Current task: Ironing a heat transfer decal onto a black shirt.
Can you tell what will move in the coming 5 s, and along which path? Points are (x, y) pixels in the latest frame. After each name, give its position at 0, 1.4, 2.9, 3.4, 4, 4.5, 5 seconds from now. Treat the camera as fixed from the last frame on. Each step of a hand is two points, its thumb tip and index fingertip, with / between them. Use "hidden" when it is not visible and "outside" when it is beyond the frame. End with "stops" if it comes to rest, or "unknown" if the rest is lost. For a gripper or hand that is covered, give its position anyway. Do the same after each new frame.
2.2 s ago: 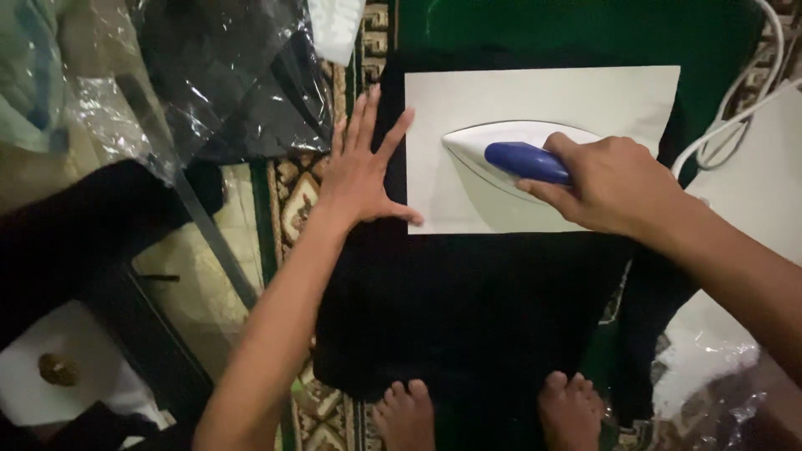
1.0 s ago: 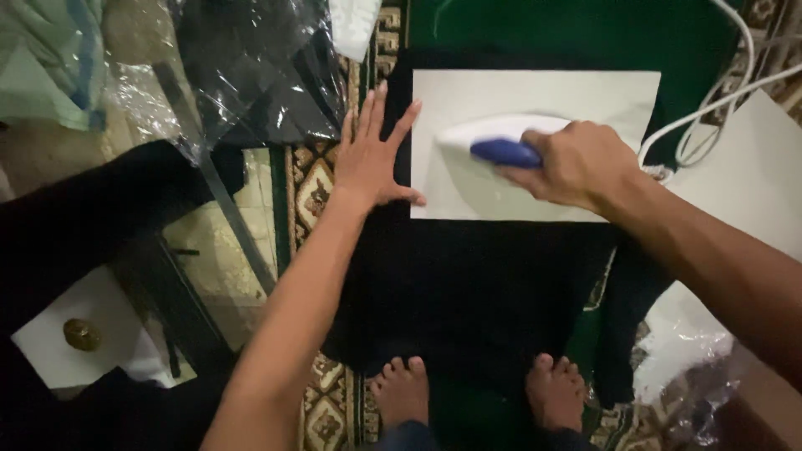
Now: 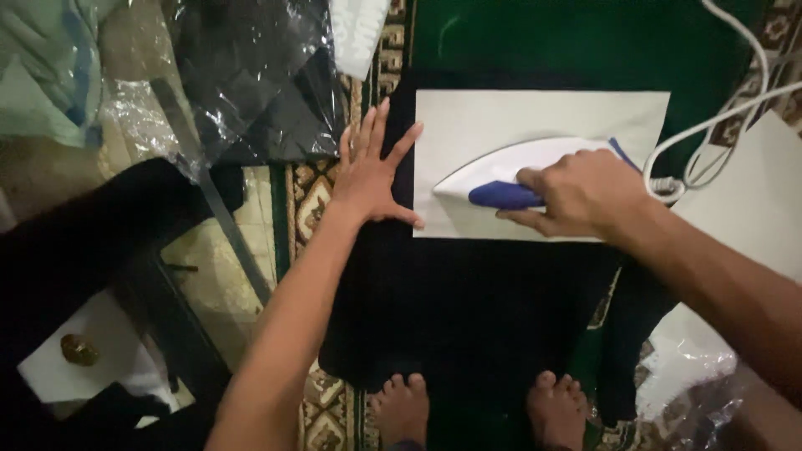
white iron with blue handle: (531, 183) (533, 180) (532, 154) (521, 168) (531, 177) (530, 162) (553, 167)
right hand: (508, 215)/(525, 189) (506, 216)/(532, 194) (506, 192)/(529, 177) (497, 201)/(522, 159) (497, 199)/(526, 166) (500, 193)/(530, 162) (527, 194)/(557, 159)

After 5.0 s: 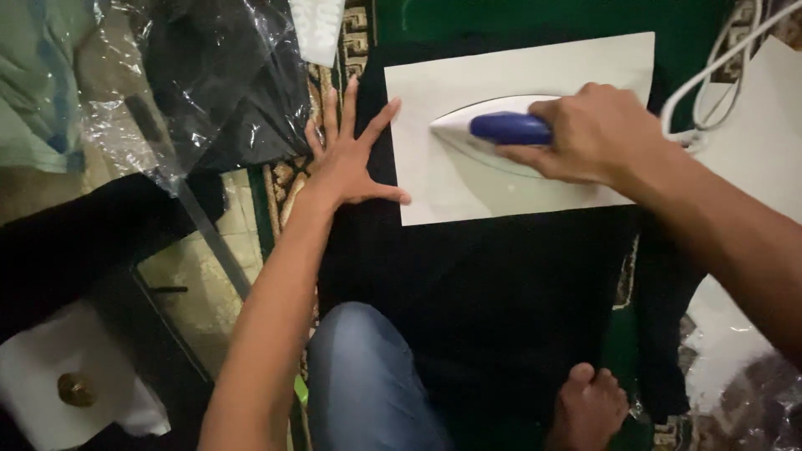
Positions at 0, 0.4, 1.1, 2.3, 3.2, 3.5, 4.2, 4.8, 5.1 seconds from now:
white iron with blue handle: (533, 133) (611, 113) (474, 134) (626, 127) (555, 143) (558, 130) (528, 125) (509, 148) (513, 134)
right hand: (510, 163)/(536, 126) (591, 121)/(640, 91) (458, 136)/(489, 130) (620, 113)/(649, 129) (525, 165)/(557, 124) (521, 151)/(556, 112) (501, 165)/(541, 131) (484, 183)/(513, 136) (484, 162)/(520, 121)

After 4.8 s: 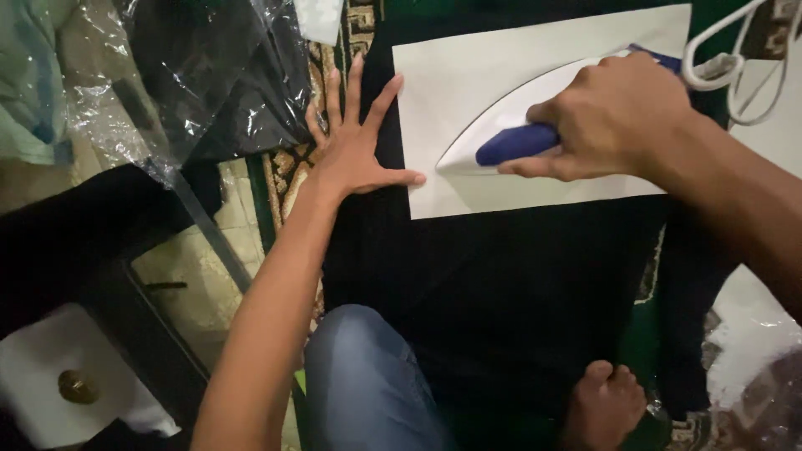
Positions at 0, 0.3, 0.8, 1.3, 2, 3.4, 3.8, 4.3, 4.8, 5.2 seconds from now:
white iron with blue handle: (541, 128) (547, 112) (551, 114) (540, 96) (543, 83) (536, 86) (523, 97) (515, 94) (520, 86) (565, 126)
left hand: (419, 193)/(399, 84) (419, 195)/(400, 82) (418, 195)/(401, 80) (419, 190)/(400, 74) (415, 185)/(394, 69) (413, 185)/(391, 66) (411, 191)/(401, 81) stops
right hand: (512, 168)/(546, 113) (513, 143)/(554, 96) (515, 162)/(552, 112) (501, 124)/(546, 89) (494, 117)/(540, 94) (486, 120)/(539, 95) (474, 132)/(520, 98) (479, 150)/(520, 106) (476, 120)/(523, 88) (535, 161)/(571, 110)

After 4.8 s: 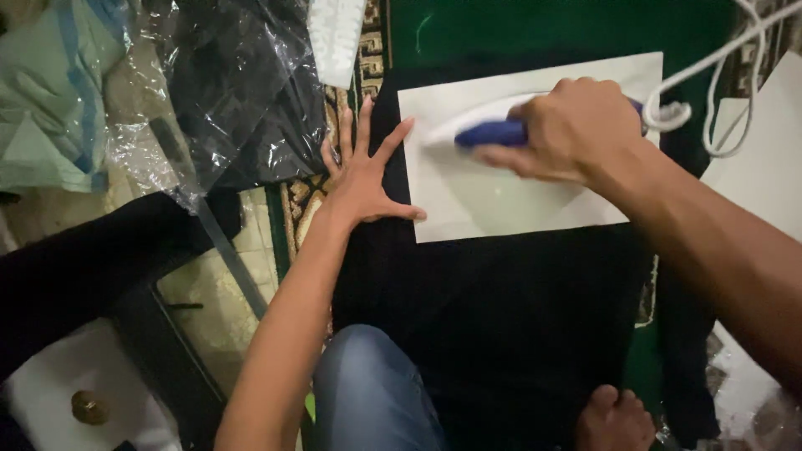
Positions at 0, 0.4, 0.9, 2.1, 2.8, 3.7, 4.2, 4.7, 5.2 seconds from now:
white iron with blue handle: (516, 130) (559, 165) (599, 108) (533, 154) (526, 120) (636, 142) (466, 174) (590, 149) (654, 96)
right hand: (479, 159)/(520, 132) (533, 195)/(564, 151) (579, 132)/(629, 96) (507, 198)/(535, 151) (495, 170)/(533, 142) (619, 153)/(668, 131) (458, 169)/(492, 156) (585, 165)/(619, 156) (586, 374)/(601, 373)

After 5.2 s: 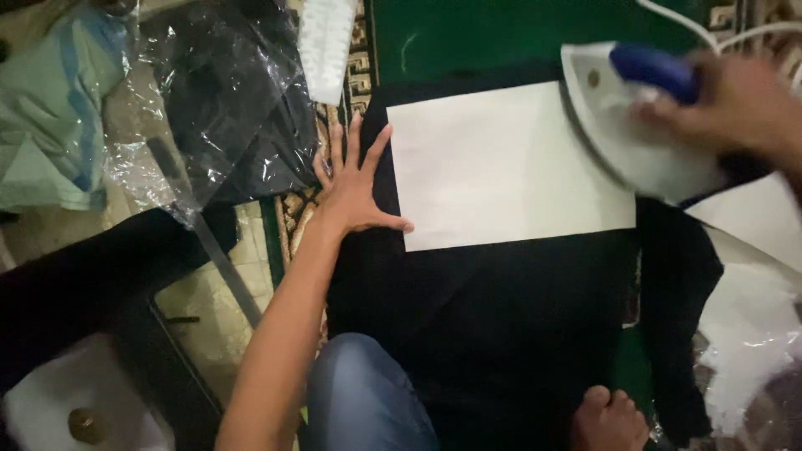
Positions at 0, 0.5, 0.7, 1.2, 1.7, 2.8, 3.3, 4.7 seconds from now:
white paper sheet: (516, 165) (516, 165) (516, 165) (516, 165) (547, 170) (686, 280) (656, 249) (656, 249)
left hand: (408, 236)/(388, 131) (411, 239)/(394, 131) (413, 239)/(394, 133) (414, 240)/(394, 136) (419, 221)/(394, 136) (449, 217)/(408, 155) (520, 271)/(515, 216) (512, 268)/(526, 223)
right hand: (581, 383)/(596, 383) (609, 407)/(609, 423) (611, 409)/(610, 428) (620, 420)/(612, 439) (602, 411)/(608, 434) (610, 400)/(614, 425) (529, 252)/(533, 203) (585, 215)/(574, 189)

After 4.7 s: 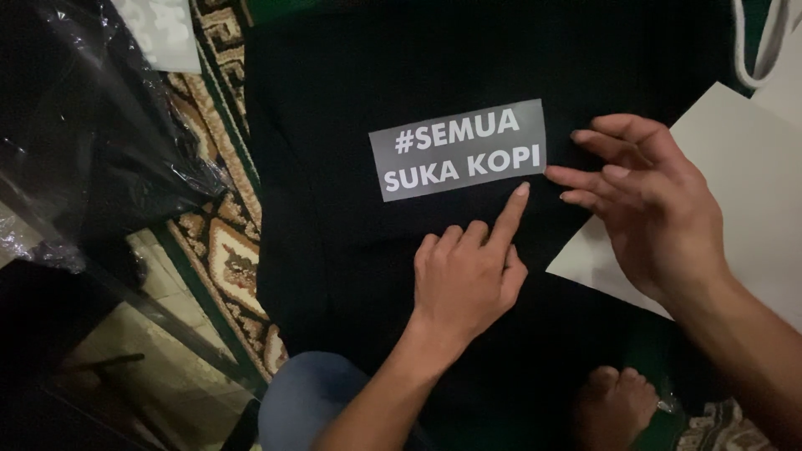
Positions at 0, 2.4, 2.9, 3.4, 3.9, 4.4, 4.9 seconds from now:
white paper sheet: (714, 219) hidden (656, 185) (654, 134) (678, 134) (532, 123) (553, 116)
left hand: (508, 249)/(524, 187) (406, 189)/(358, 166) (408, 187)/(382, 174) (463, 229)/(470, 213) (477, 247)/(500, 237) (364, 166)/(349, 171) (305, 140)/(310, 146)

